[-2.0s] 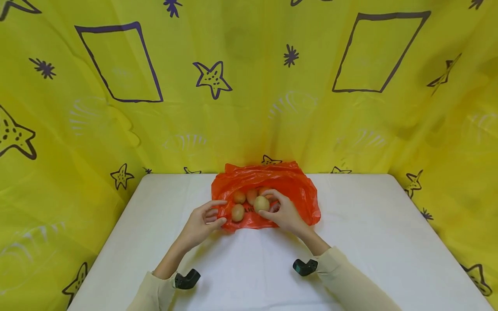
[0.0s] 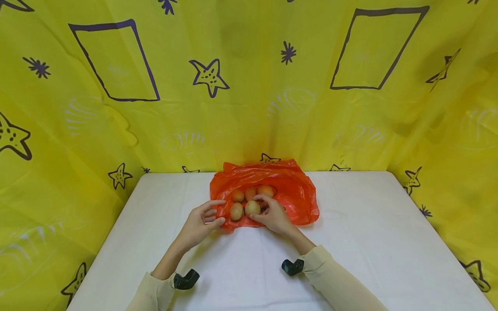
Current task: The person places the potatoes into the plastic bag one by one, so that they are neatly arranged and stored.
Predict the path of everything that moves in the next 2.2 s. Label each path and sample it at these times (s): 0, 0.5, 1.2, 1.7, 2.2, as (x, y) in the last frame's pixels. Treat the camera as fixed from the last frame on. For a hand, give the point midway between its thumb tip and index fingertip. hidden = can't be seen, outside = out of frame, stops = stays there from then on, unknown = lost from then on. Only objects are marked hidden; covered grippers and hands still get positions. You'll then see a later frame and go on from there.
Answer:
right hand: (254, 209) (254, 208) (258, 209) (266, 207) (272, 205)

